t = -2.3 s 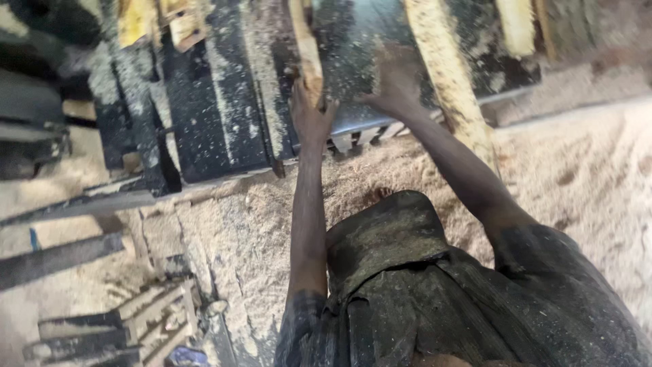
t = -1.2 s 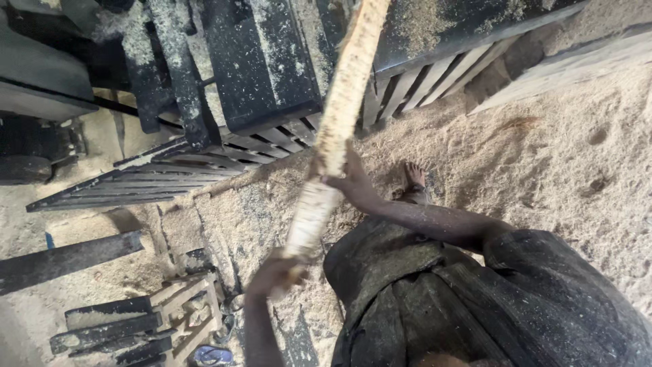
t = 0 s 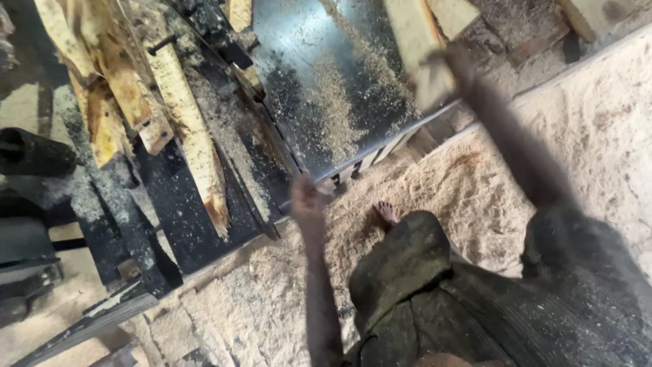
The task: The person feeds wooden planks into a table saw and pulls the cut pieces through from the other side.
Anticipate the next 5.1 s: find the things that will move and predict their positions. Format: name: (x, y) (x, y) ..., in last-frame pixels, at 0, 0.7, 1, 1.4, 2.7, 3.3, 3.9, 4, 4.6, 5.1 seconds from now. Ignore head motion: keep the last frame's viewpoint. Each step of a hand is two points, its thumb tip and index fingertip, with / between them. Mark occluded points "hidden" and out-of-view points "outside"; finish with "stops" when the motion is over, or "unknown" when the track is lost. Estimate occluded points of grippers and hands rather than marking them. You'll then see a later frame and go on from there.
bark-covered wooden slab: (418, 46) (301, 183) (232, 188) (277, 206) (299, 128) (294, 137) (268, 109) stops
thin dark bark plank: hidden hidden hidden hidden hidden hidden hidden outside (355, 84) (359, 203)
left hand: (318, 186)/(309, 172) (306, 276)/(301, 270) (226, 251)/(229, 273) (329, 266)/(324, 264) (369, 200)/(324, 200) (336, 209)/(324, 198) (358, 239)/(337, 233) (367, 252)/(347, 244) (403, 214)/(378, 194) (422, 300)/(404, 272)
right hand: (417, 78)/(447, 29) (309, 234)/(314, 185) (244, 231)/(236, 187) (279, 243)/(282, 189) (301, 138)/(306, 110) (332, 195)/(328, 168) unknown

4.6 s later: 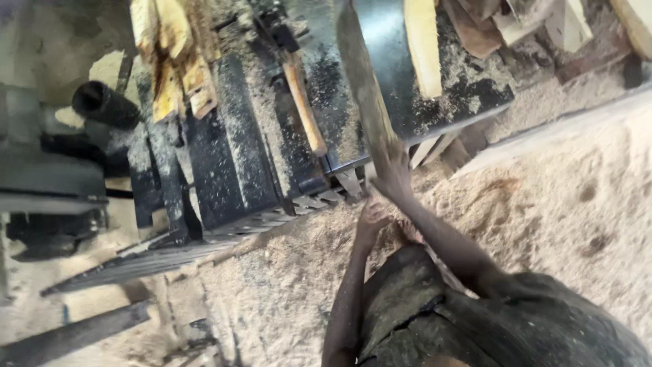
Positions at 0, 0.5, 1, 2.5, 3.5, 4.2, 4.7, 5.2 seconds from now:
thin dark bark plank: (367, 92) (350, 197) (313, 190) (258, 106) hidden hidden hidden hidden
long pale yellow plank: (422, 46) (422, 46) (422, 46) (422, 46) (375, 218) (315, 271) (199, 249) (303, 281)
left hand: (389, 218)/(371, 197) (393, 305)/(380, 276) (374, 301)/(361, 277) (301, 153)/(257, 142) (398, 330)/(389, 305) outside outside/(187, 366) outside
right hand: (373, 178)/(379, 133) (355, 285)/(368, 232) (310, 260)/(320, 210) (282, 136)/(288, 112) (396, 305)/(395, 277) (313, 260)/(312, 245) (197, 238)/(223, 202) (291, 314)/(299, 262)

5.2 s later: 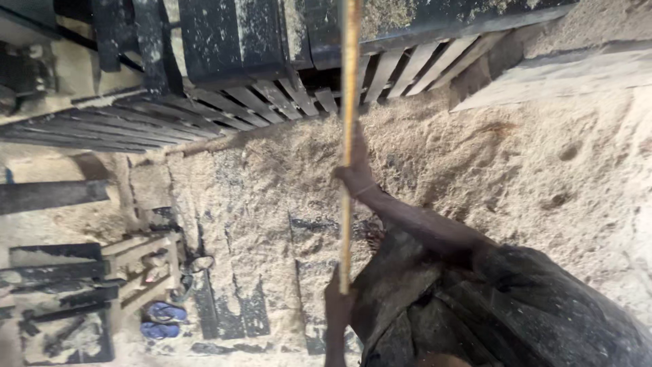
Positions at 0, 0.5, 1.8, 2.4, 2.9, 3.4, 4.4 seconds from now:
long pale yellow plank: (348, 143) (364, 83) outside hidden hidden hidden outside
left hand: (354, 284)/(338, 260) (383, 225)/(376, 208) (348, 35)/(322, 14) (408, 159)/(394, 117) (384, 167)/(357, 142) (369, 83)/(332, 66) (334, 32)/(315, 5)
right hand: (335, 167)/(357, 115) (343, 92)/(367, 44) unknown

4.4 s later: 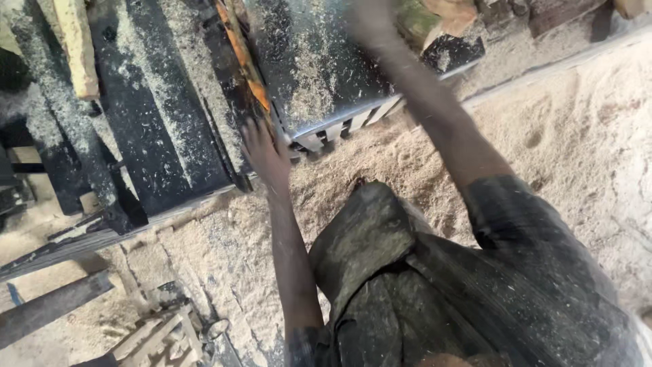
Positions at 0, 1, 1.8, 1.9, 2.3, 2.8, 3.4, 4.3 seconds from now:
orange plank with green edge: (242, 56) hidden outside stops
greenish bark slab: (416, 22) (295, 141) (273, 42) (279, 45) (279, 20) hidden hidden hidden
whitish wooden plank: outside outside outside outside outside (334, 136) (276, 112) (262, 26)
left hand: (282, 130)/(259, 115) (353, 240)/(325, 227) (300, 112)/(292, 105) (296, 100)/(287, 95) (292, 64)/(270, 51) (357, 205)/(372, 199) (346, 185)/(311, 172) (308, 105)/(284, 75)
right hand: (349, 24)/(356, 16) (329, 224)/(330, 172) (331, 62)/(342, 26) outside outside (366, 185)/(371, 154) (298, 139)/(305, 107) (300, 88)/(297, 72)

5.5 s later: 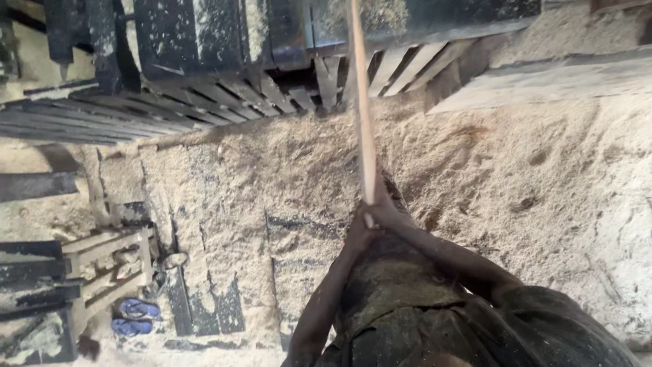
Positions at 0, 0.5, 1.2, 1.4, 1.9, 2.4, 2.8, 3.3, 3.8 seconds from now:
reddish-brown plank: (364, 112) (323, 81) outside outside outside outside hidden hidden hidden
wide cream plank: hidden hidden hidden hidden hidden hidden (403, 96) (364, 158) (300, 177)
left hand: (382, 229)/(373, 195) (342, 208)/(332, 185) (331, 93)/(308, 63) (323, 76)/(306, 46) (333, 52)/(296, 17) (380, 115)/(362, 93) (372, 191)/(366, 177) (356, 248)/(358, 238) (334, 311)/(313, 271)
right hand: (353, 203)/(376, 158) (318, 165)/(344, 119) (319, 79)/(329, 55) (322, 61)/(326, 44) outside unknown

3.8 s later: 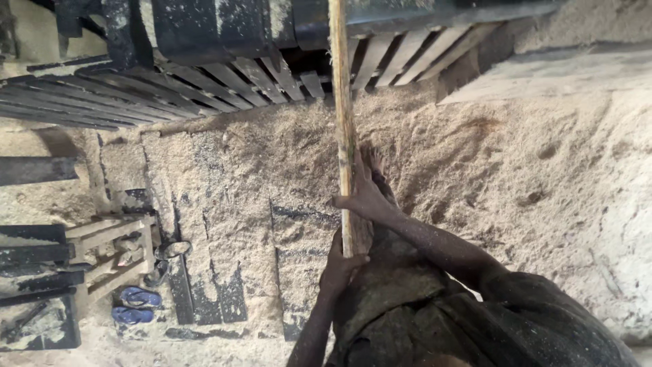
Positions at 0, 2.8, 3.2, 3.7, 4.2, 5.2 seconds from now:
wide cream plank: (344, 122) outside stops
rough mossy bark slab: hidden outside (395, 44) (354, 5) (358, 1) outside
left hand: (368, 261)/(344, 224) (388, 29)/outside (395, 146)/(396, 130) (369, 124)/(357, 104) (346, 80)/(335, 73) outside
right hand: (335, 206)/(363, 151) outside (388, 113)/(417, 75) (335, 83)/(369, 26) (345, 34)/outside outside

